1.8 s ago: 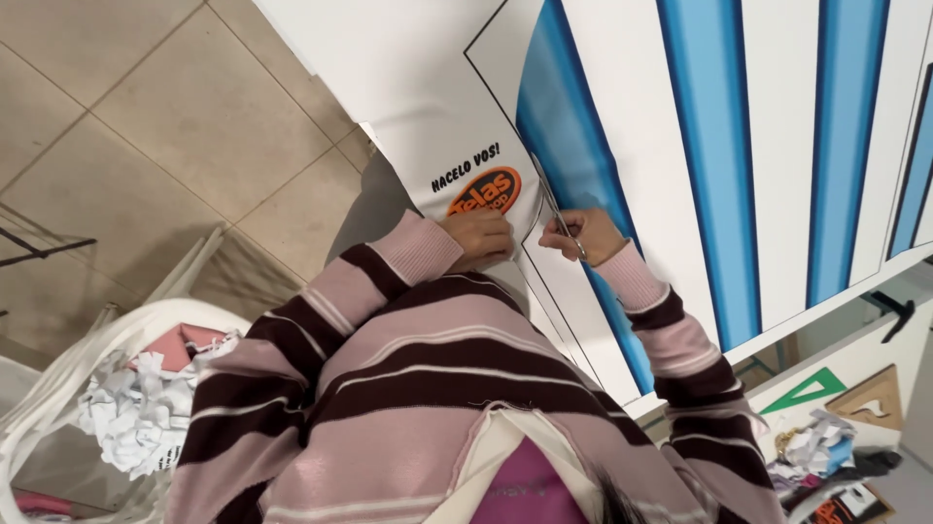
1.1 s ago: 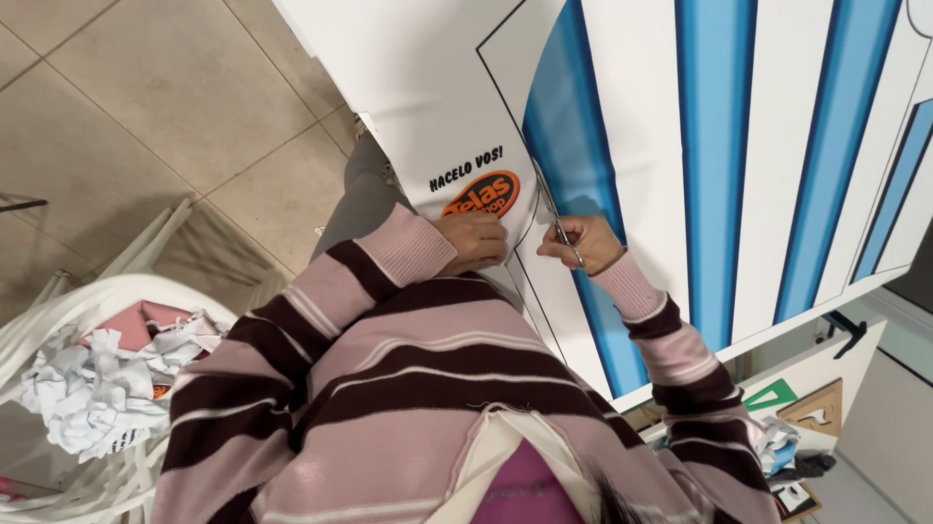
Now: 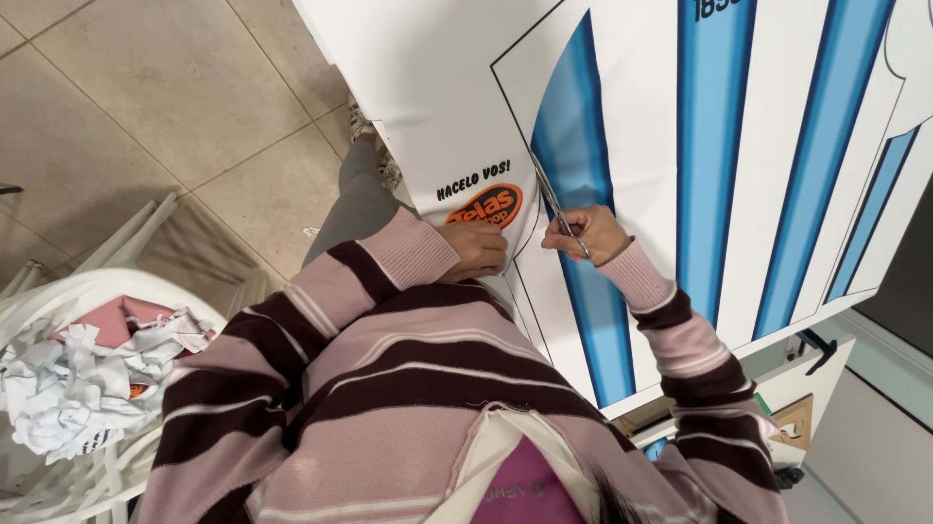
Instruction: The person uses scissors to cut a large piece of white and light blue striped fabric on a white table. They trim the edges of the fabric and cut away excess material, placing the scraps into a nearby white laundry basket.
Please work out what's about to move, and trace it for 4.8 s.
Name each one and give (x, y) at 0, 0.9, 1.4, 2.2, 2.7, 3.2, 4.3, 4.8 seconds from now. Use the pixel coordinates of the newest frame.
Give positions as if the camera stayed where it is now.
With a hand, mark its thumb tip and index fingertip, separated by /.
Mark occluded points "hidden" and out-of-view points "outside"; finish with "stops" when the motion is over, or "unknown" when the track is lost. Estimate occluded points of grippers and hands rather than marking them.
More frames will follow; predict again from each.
metal scissors: (558, 213) (555, 200) (557, 193) (550, 181) (543, 165) (542, 162) (536, 156) (541, 149)
left hand: (496, 274)/(492, 269) (497, 278)/(494, 272) (498, 278)/(494, 272) (497, 283)/(495, 277) (498, 283)/(496, 276) (499, 286)/(495, 279) (498, 294)/(495, 287) (501, 294)/(499, 288)
right hand: (544, 243)/(553, 244) (538, 228)/(547, 228) (543, 227)/(552, 229) (535, 212)/(543, 218) (527, 204)/(539, 207) (528, 202)/(538, 201) (520, 192)/(530, 193) (527, 188)/(543, 192)

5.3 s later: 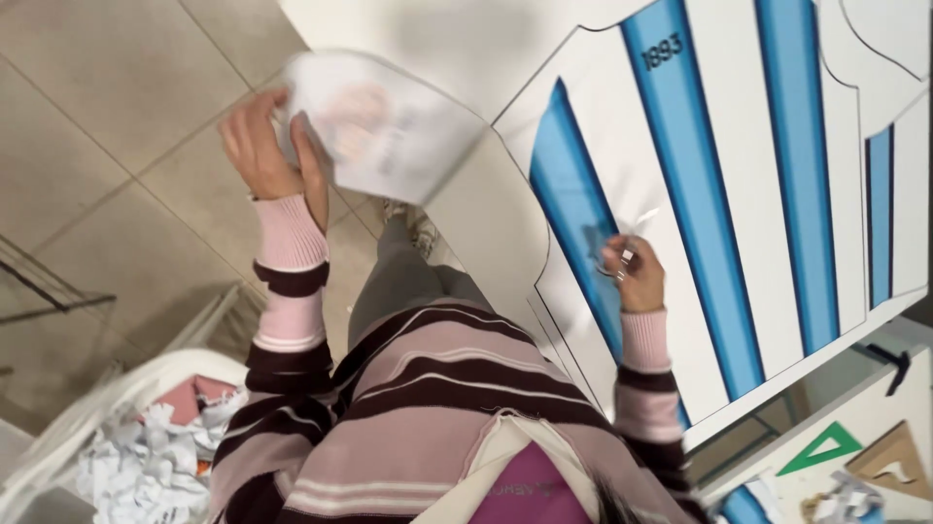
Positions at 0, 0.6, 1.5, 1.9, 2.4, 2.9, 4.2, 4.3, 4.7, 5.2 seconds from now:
metal scissors: (624, 250) (607, 339) (510, 300) (489, 290) (499, 286) (503, 282) (508, 275) (507, 274) (520, 262) (521, 261)
large white and blue striped fabric: (700, 204) (712, 190) (699, 320) (676, 309) (650, 306) (643, 298) (638, 298) stops
left hand: (303, 122)/(296, 108) (432, 64)/(429, 9) (505, 236)/(547, 214) (505, 239)/(538, 207) (508, 244)/(538, 211) (507, 244)/(539, 209) (504, 249)/(534, 206) stops
right hand: (605, 251)/(614, 242) (583, 339)/(612, 336) (495, 303)/(495, 298) (477, 299)/(469, 299) (483, 286)/(478, 294) (482, 287)/(478, 297) (488, 278)/(483, 290) (488, 279)/(482, 291) (503, 269)/(490, 276) (499, 270)/(494, 282)

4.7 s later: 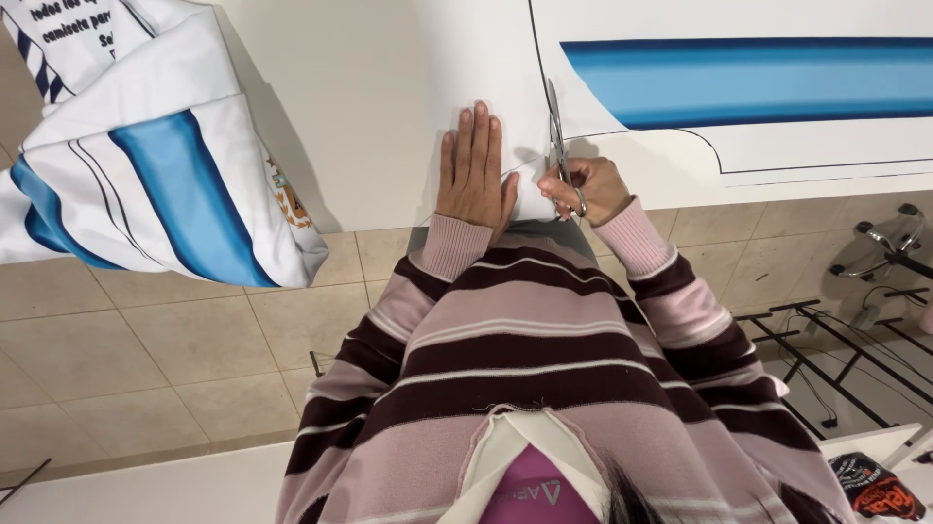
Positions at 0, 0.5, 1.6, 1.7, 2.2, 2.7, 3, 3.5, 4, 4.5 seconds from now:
metal scissors: (561, 154) (560, 153) (560, 130) (559, 128) (559, 109) (560, 105) (562, 106) (560, 82) (561, 87) (562, 72)
right hand: (542, 183)/(548, 192) (538, 187)/(554, 195) (539, 162)/(553, 174) (539, 163)/(553, 174) (541, 140)/(545, 155) (538, 138)/(551, 152) (538, 138)/(554, 154) (539, 115)/(543, 131) (536, 117)/(554, 136) (541, 102)/(544, 120)

